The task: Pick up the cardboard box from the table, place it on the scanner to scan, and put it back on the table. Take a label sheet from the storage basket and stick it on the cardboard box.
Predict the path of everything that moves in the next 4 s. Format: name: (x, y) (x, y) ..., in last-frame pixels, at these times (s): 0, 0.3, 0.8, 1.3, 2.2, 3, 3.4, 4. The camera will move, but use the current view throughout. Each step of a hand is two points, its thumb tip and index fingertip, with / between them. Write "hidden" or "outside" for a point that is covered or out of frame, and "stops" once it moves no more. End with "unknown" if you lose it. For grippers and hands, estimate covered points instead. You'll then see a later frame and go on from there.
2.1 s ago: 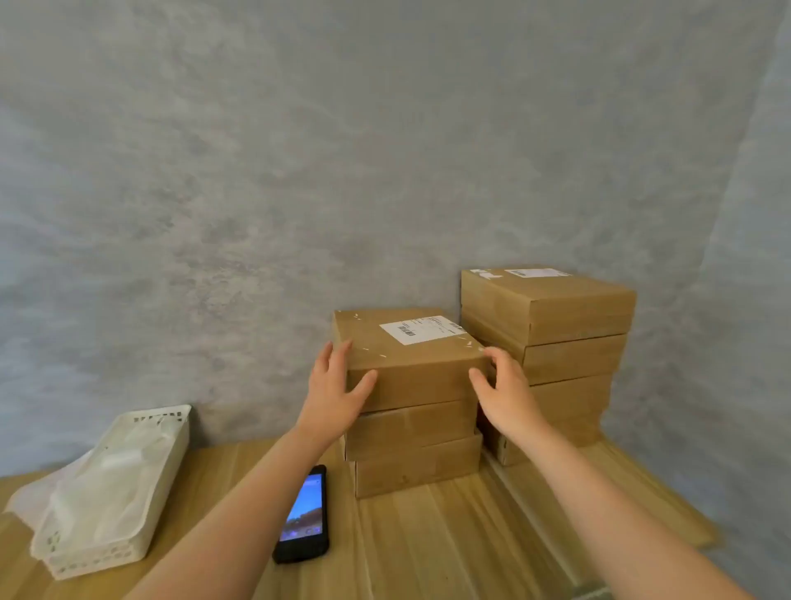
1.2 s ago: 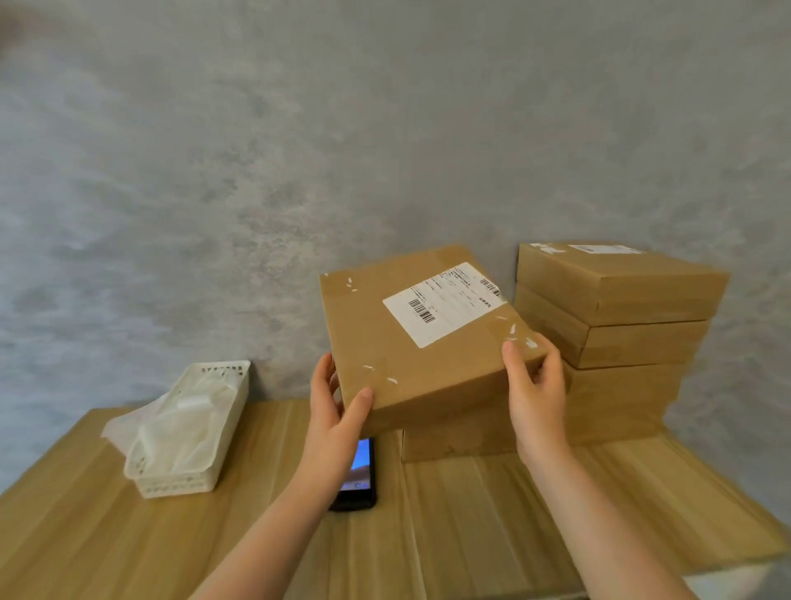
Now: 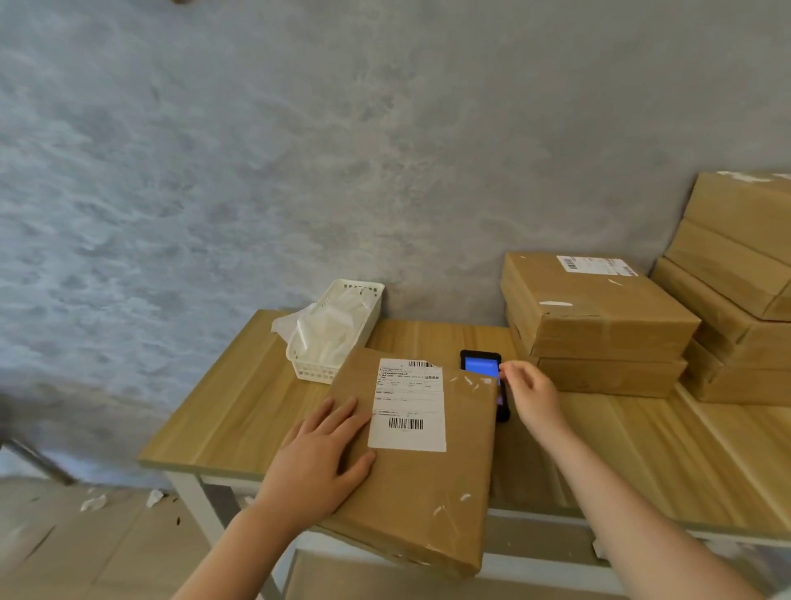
cardboard box with large shipping label: (408, 452) (389, 448) (391, 438) (416, 378) (425, 367) stops
black handheld scanner: (484, 381) (484, 380) (497, 387) (501, 389) (483, 392) (540, 436) stops
left hand: (378, 455)/(373, 403) (360, 457)/(351, 407) (373, 455)/(351, 398) (409, 384)/(389, 349) (409, 377)/(383, 342) (408, 376)/(384, 343) (408, 376)/(384, 344) (308, 350)/(323, 332)
right hand: (504, 370)/(495, 373) (460, 386)/(488, 394) (471, 401)/(515, 386) (489, 419)/(511, 379) (472, 414)/(492, 390) (522, 460)/(555, 443) (518, 459)/(563, 438) (385, 382)/(397, 360)

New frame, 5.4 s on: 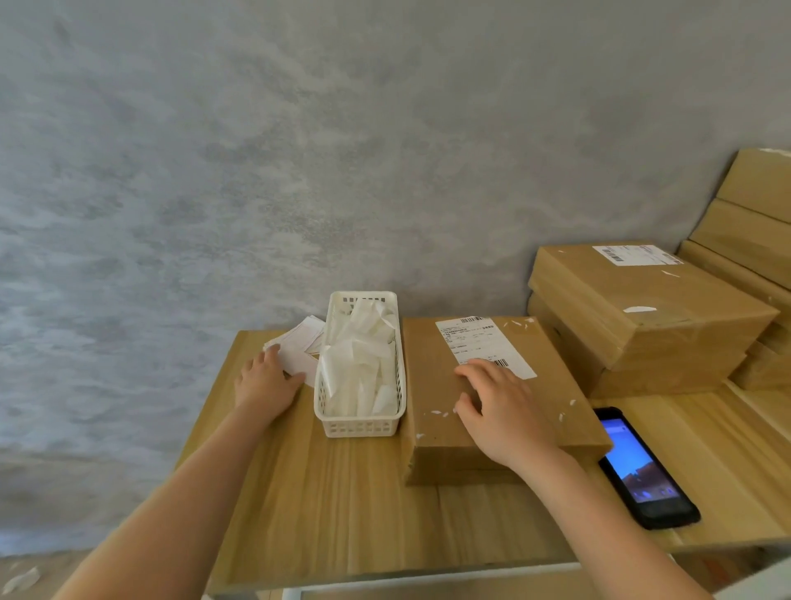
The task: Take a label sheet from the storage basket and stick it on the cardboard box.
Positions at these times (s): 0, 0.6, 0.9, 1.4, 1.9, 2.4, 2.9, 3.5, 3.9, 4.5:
white adhesive label: (292, 355) (283, 347) (348, 336) (506, 400) (548, 376) (543, 377) (561, 394) (542, 388) (562, 382) (544, 386)
translucent label backing paper: hidden hidden hidden hidden hidden hidden hidden (522, 380) (376, 361) (373, 365)
left hand: (301, 373)/(275, 348) (258, 321)/(272, 314) (343, 295)/(335, 278) (519, 351)/(523, 364) (502, 377)/(512, 390) (516, 382)/(520, 395) (563, 381)/(563, 385) (532, 387)/(529, 393) (367, 373)/(372, 387) (374, 391)/(368, 375)
right hand: (461, 391)/(455, 368) (462, 390)/(456, 367) (465, 387)/(455, 366) (534, 371)/(531, 384) (579, 358)/(567, 364) (562, 362)/(556, 356) (566, 384)/(551, 381) (554, 376)/(556, 387) (589, 370)/(580, 378) (560, 369)/(554, 377)

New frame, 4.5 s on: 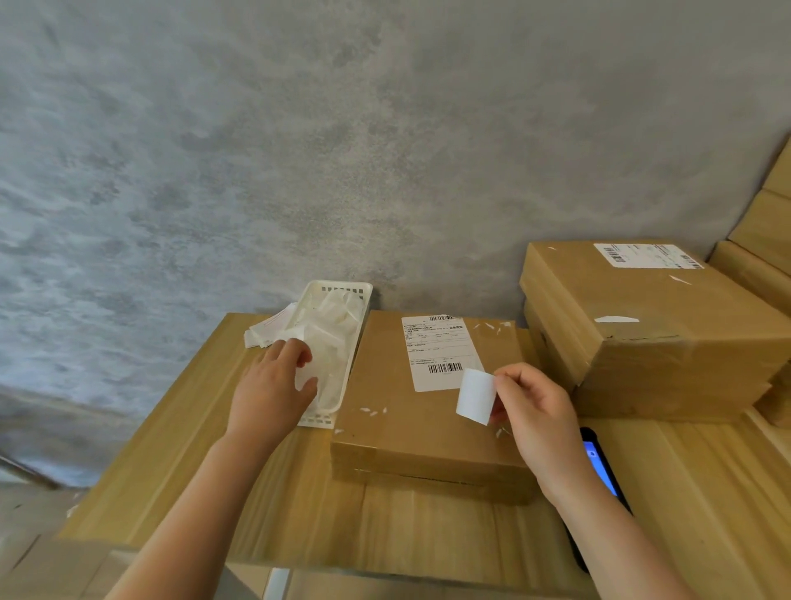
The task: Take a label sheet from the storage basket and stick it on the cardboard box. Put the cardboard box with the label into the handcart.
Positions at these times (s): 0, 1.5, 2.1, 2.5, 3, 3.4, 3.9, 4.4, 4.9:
cardboard box with large shipping label: (433, 396) (433, 396) (433, 396) (433, 396) (442, 395) (444, 398) (456, 342) (191, 346) outside
white adhesive label: (477, 396) (452, 404) (441, 423) (442, 422) (445, 425) (445, 425) (469, 418) (199, 429) outside
left hand: (314, 382)/(308, 366) (415, 385)/(410, 404) (414, 395)/(401, 402) (409, 411)/(413, 399) (366, 423)/(342, 397) (368, 412)/(357, 410) (395, 444)/(361, 395) (71, 464)/(106, 413) outside
right hand: (496, 379)/(487, 388) (484, 394)/(495, 419) (467, 409)/(487, 428) (464, 417)/(466, 400) (502, 431)/(539, 399) (501, 430)/(502, 434) (540, 410)/(547, 368) (254, 403)/(287, 355) outside

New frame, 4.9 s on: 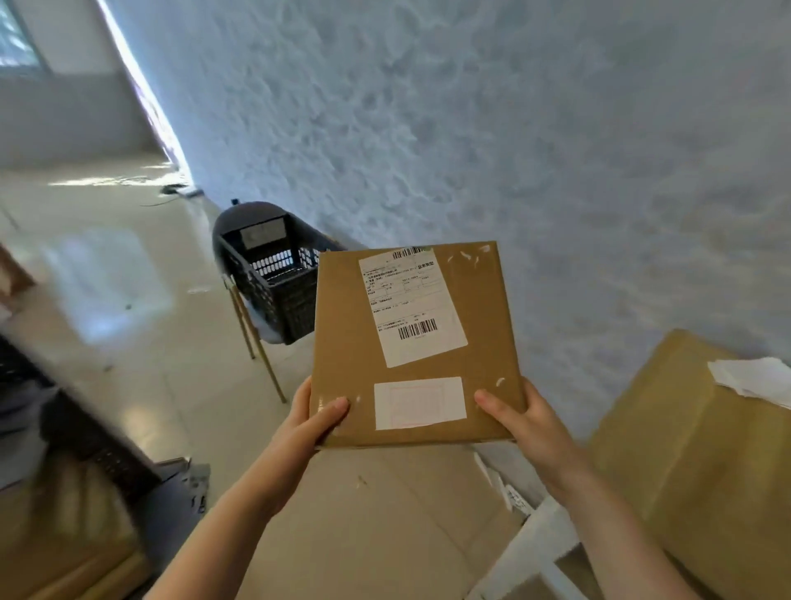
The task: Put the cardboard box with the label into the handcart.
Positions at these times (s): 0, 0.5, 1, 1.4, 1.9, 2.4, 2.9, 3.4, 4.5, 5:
cardboard box with large shipping label: (414, 344) (303, 281) (284, 221) (279, 207) (278, 236) (278, 265) (278, 273) (275, 274) (275, 274) hidden
white adhesive label: (419, 403) (312, 311) (294, 239) (288, 220) (288, 246) (288, 275) (288, 282) (284, 276) (284, 276) hidden
left hand: (350, 404)/(337, 369) (267, 313)/(255, 315) (263, 236)/(251, 247) (262, 216)/(253, 229) (267, 247)/(260, 254) (268, 275)/(255, 285) (267, 286)/(253, 292) (277, 261)/(269, 261) (367, 252)/(381, 249) (507, 359)/(518, 374)
right hand: (477, 395)/(483, 371) (338, 295)/(346, 292) (314, 225)/(318, 228) (302, 204)/(308, 211) (298, 232)/(304, 238) (298, 263)/(302, 265) (299, 271)/(303, 271) (295, 250)/(295, 248) (388, 283)/(408, 280) (532, 441)/(557, 437)

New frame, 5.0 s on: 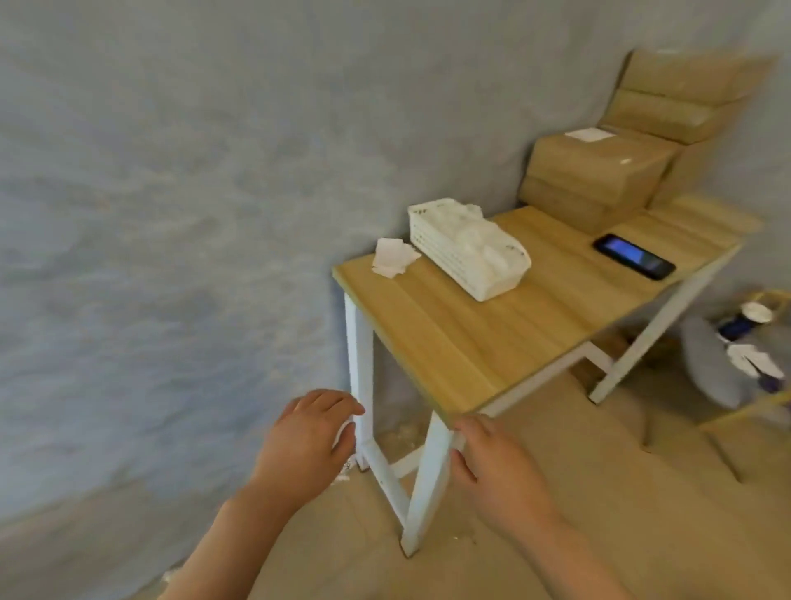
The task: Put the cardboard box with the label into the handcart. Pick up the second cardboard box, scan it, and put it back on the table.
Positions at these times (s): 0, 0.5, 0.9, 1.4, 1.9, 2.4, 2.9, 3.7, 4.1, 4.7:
cardboard box with small shipping label and white scuff: (599, 167) (599, 167) (599, 167) (599, 167) (605, 164) (569, 189) (571, 220) (573, 215) (560, 225) (562, 224)
left hand: (346, 425)/(358, 420) (561, 299)/(561, 296) (609, 244)/(603, 241) (641, 179)/(618, 153) (640, 175)/(608, 158) (607, 194)/(575, 184) (550, 184)/(550, 181) (564, 222)/(551, 207) (592, 244)/(544, 229) (594, 241)/(549, 231)
right hand: (451, 443)/(445, 415) (635, 334)/(625, 318) (668, 267)/(664, 252) (670, 178)/(680, 159) (666, 151)/(662, 150) (642, 149)/(644, 144) (633, 164)/(621, 160) (634, 209)/(623, 189) (613, 214)/(598, 200) (632, 244)/(632, 236)

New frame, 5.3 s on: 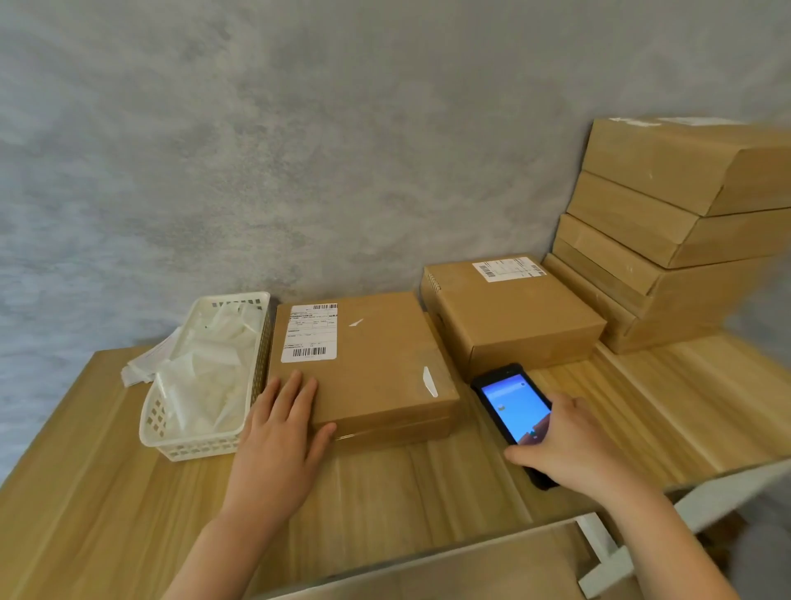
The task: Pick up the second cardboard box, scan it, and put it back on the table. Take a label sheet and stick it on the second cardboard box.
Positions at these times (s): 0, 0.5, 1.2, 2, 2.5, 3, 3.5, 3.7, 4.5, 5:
black handheld scanner: (524, 421) (417, 379) (403, 388) (406, 340) (410, 347) (437, 344) (516, 423) (508, 431) (534, 421) (534, 421)
left hand: (332, 423)/(310, 387) (325, 414)/(319, 391) (308, 407)/(317, 386) (294, 406)/(303, 402) (296, 407)/(302, 402) (295, 407)/(301, 398) (293, 408)/(302, 399) (290, 408)/(301, 399) (246, 372)/(256, 369) (139, 370)/(145, 353)
right hand: (510, 447)/(540, 404) (402, 409)/(424, 364) (387, 422)/(411, 388) (368, 350)/(412, 350) (376, 360)/(416, 363) (414, 369)/(446, 358) (505, 448)/(533, 418) (502, 455)/(531, 425) (384, 368)/(383, 339) (214, 370)/(219, 352)

